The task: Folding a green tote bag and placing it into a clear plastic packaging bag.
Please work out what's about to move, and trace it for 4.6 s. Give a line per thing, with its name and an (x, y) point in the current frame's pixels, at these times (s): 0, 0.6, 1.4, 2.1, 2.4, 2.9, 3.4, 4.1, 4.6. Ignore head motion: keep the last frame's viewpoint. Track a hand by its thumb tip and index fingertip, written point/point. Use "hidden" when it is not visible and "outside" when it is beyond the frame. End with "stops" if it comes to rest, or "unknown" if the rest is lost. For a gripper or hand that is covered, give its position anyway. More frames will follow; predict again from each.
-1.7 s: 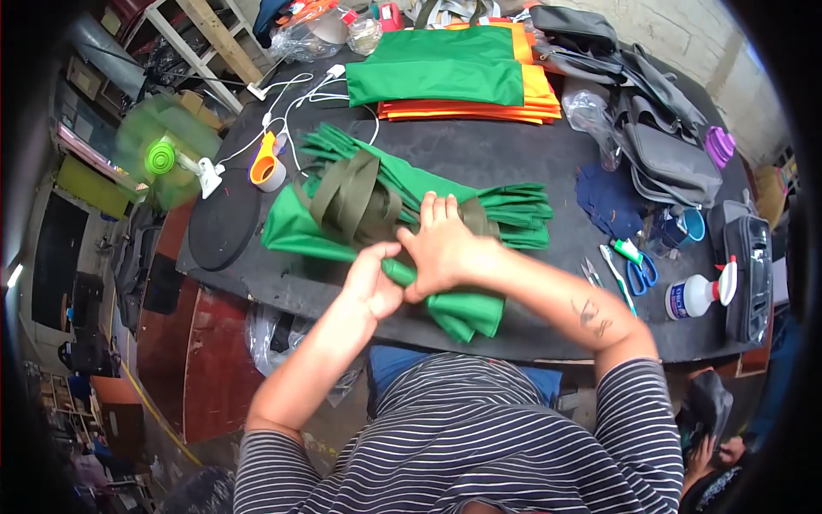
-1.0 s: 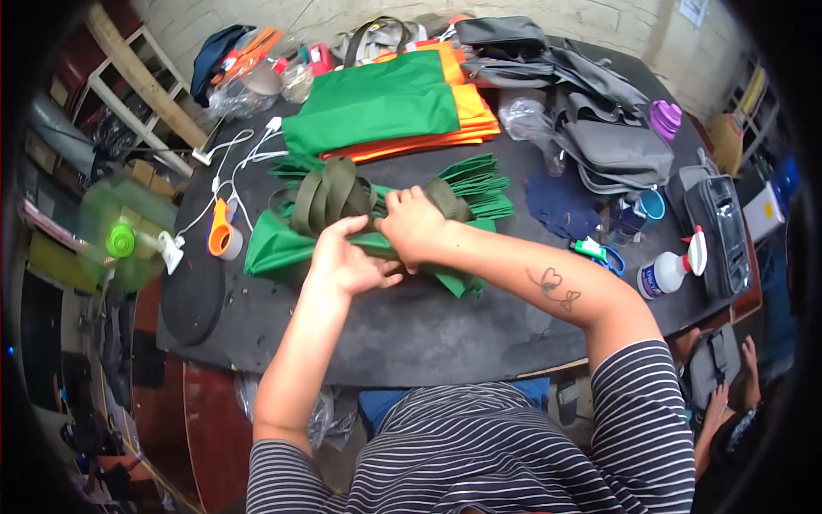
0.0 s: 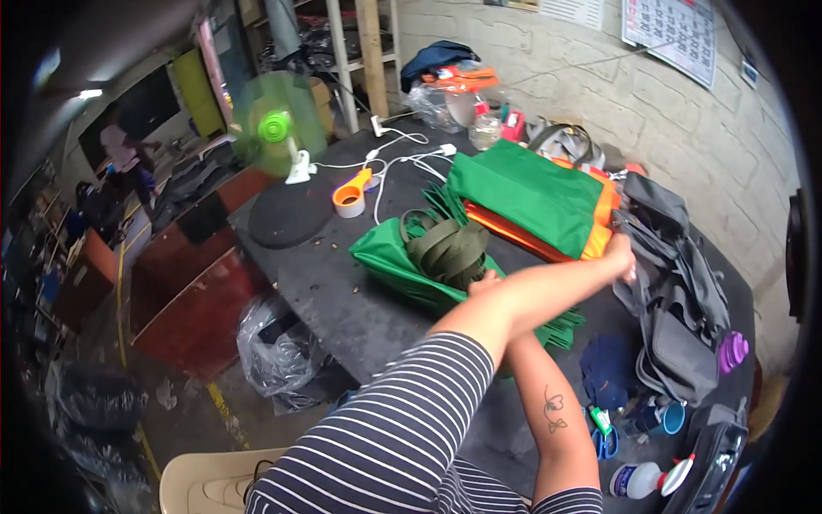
stack of green tote bags with olive handles: (462, 272) (493, 284) (605, 375) (598, 396) (574, 394) (573, 405) stops
clear plastic packaging bag: (625, 276) (562, 187) (550, 133) (474, 342) (485, 336) (490, 314) (477, 263) (525, 321) (507, 304)
left hand: (627, 262)/(625, 264) (447, 67)/(460, 74) outside (432, 360)/(429, 340) (474, 375)/(484, 352) (498, 339)/(495, 317) (491, 317)/(497, 298) (506, 381)/(509, 370) (485, 356)/(486, 338)
right hand: (466, 304)/(470, 287) (492, 318)/(497, 301) (565, 449)/(610, 404) (582, 445)/(608, 421) (572, 425)/(581, 412) (568, 435)/(585, 418) (568, 433)/(586, 417) (561, 437)/(575, 423) (567, 432)/(583, 418)

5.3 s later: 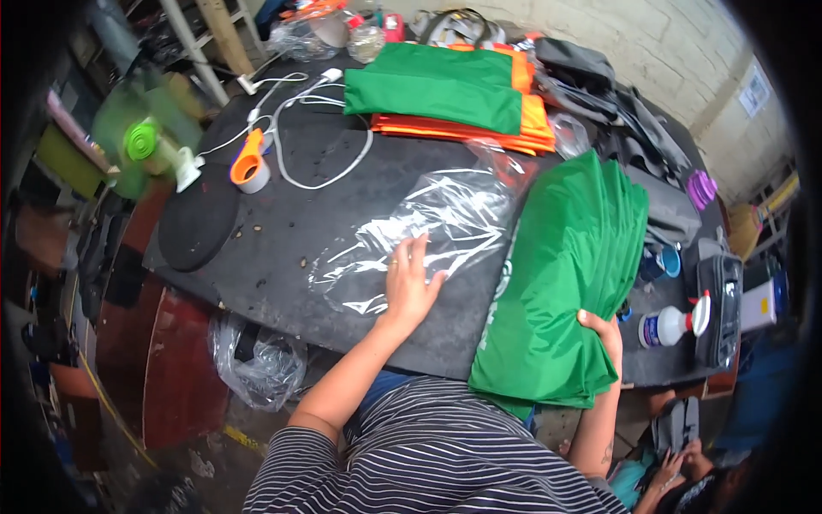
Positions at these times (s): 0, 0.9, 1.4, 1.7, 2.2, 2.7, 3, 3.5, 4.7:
clear plastic packaging bag: (430, 225) (435, 255) (436, 257) (437, 254) (428, 221) (397, 193) (399, 191) (448, 216) (442, 221)
left hand: (440, 271)/(424, 235) (474, 307)/(473, 297) (420, 299)/(423, 291) (426, 305)/(426, 294) (406, 237)/(398, 233) (366, 236)/(355, 210) (331, 216)/(327, 210) (454, 256)/(444, 236) (413, 260)/(410, 257)

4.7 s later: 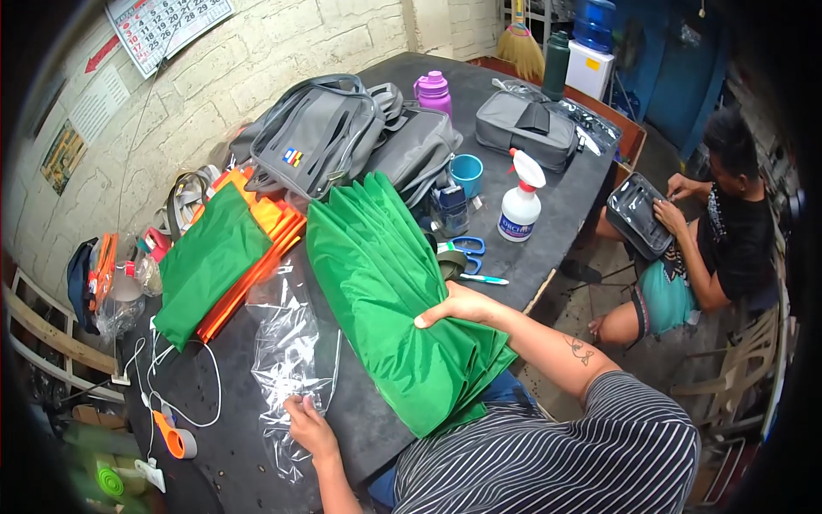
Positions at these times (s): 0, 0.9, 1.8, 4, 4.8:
stack of green tote bags with olive handles: (392, 302) (393, 305) (378, 338) (320, 371) (331, 428)
clear plastic packaging bag: (289, 360) (285, 369) (287, 345) (250, 407) (196, 402)
left hand: (303, 402)/(301, 401) (346, 394)/(284, 367) (299, 351)/(293, 323) (253, 375)/(249, 365) (243, 326)/(247, 315)
right hand: (420, 325)/(407, 301) (421, 315)/(414, 287) (443, 350)/(420, 323) (380, 368)/(363, 347) (389, 437)/(377, 431)

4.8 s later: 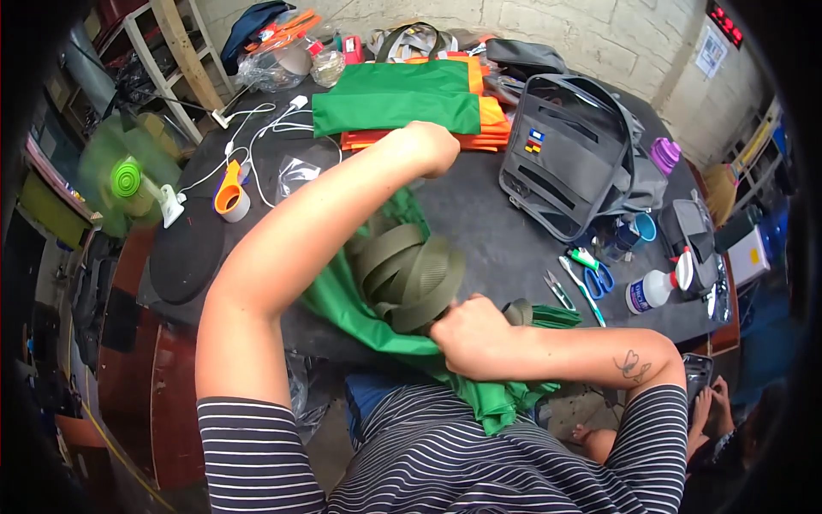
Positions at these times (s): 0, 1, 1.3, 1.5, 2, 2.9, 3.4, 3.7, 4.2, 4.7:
stack of green tote bags with olive handles: (417, 302) (459, 262) (459, 243) (440, 242) (425, 231) (461, 202) (439, 231) (429, 238) (438, 234) (458, 224)
clear plastic packaging bag: (308, 177) (381, 163) (408, 198) (376, 192) (419, 182) (467, 256) (456, 258) (437, 255) (444, 250) (463, 233)
left hand: (425, 161)/(430, 159) (358, 197)/(354, 192) (413, 320)/(414, 313) (446, 251)/(431, 212) (576, 262)/(572, 254) (382, 375)/(383, 368) (393, 383)/(381, 368) (392, 365)/(382, 319) (369, 317)/(343, 284) (428, 316)/(397, 261)
right hand: (456, 351)/(451, 337) (483, 293)/(482, 272) (481, 259)/(472, 239) (449, 273)/(447, 246) (447, 274)/(446, 253) (458, 213)/(476, 208) (486, 210)/(492, 188) (444, 259)/(440, 234) (444, 240)/(450, 222) (473, 175)/(496, 162)

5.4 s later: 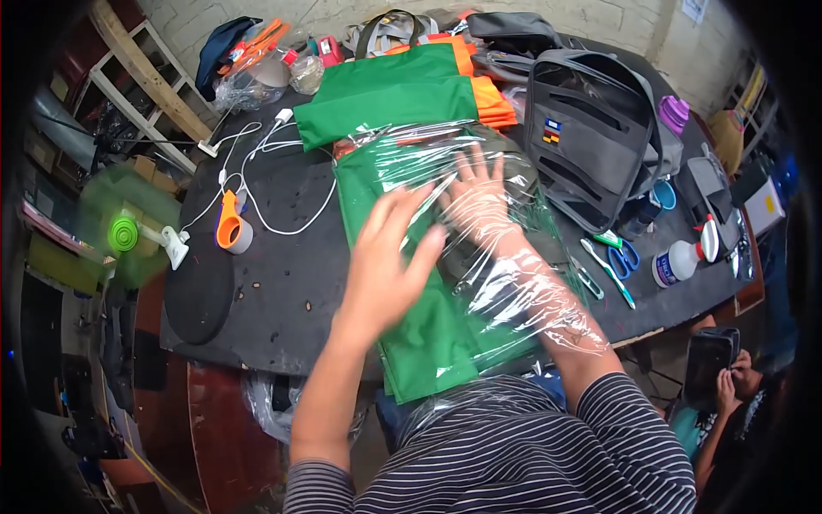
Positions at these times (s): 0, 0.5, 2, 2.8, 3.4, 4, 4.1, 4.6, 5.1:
stack of green tote bags with olive handles: (443, 257) (461, 250) (414, 269) (396, 266) (365, 268) (388, 264) (394, 262) (424, 237) (415, 242)
clear plastic packaging bag: (456, 263) (468, 257) (420, 278) (406, 279) (373, 281) (399, 273) (406, 268) (433, 244) (426, 252)
left hand: (440, 240)/(416, 187) (444, 188)/(432, 156) (398, 392)/(353, 385) (366, 394)/(380, 399) (374, 385)/(383, 390) (457, 269)/(424, 227) (403, 254)/(365, 219) (400, 197)/(366, 181) (297, 254)/(290, 242)
right hand: (441, 194)/(451, 169) (466, 199)/(497, 171) (440, 390)/(416, 344) (405, 368)/(379, 329) (388, 328)/(393, 283) (509, 262)/(485, 259) (508, 262)/(485, 257) (515, 269)/(494, 262) (501, 279)/(492, 265)

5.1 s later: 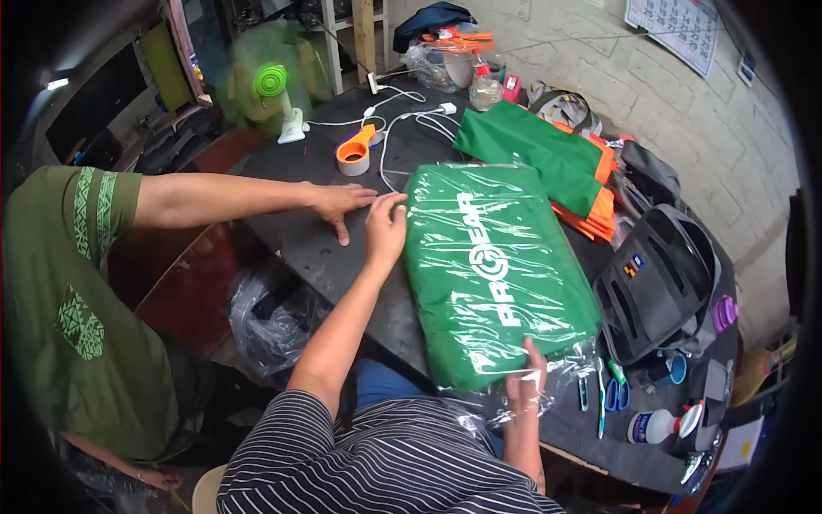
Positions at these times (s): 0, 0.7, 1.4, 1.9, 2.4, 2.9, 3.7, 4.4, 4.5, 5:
stack of green tote bags with olive handles: (495, 267) (515, 282) (509, 279) (506, 277) (500, 282) (483, 264) (464, 266) (464, 286) (463, 285) (456, 285)
clear plastic packaging bag: (496, 280) (517, 289) (509, 287) (508, 286) (500, 290) (483, 278) (465, 273) (461, 295) (460, 294) (455, 292)
left hand: (405, 208)/(406, 197) (456, 226)/(456, 200) (497, 331)/(511, 292) (490, 318)/(501, 281) (426, 382)/(426, 398) (403, 402)/(395, 408) (502, 370)/(509, 359) (427, 235)/(440, 217) (464, 207)/(469, 187) (434, 229)/(439, 203)
right hand: (530, 340)/(528, 328) (534, 368)/(536, 351) (552, 362)/(535, 341) (495, 376)/(495, 362) (492, 367)/(501, 355) (497, 325)/(495, 314) (462, 356)/(448, 326) (442, 371)/(429, 331) (440, 375)/(431, 335) (426, 383)/(422, 341)

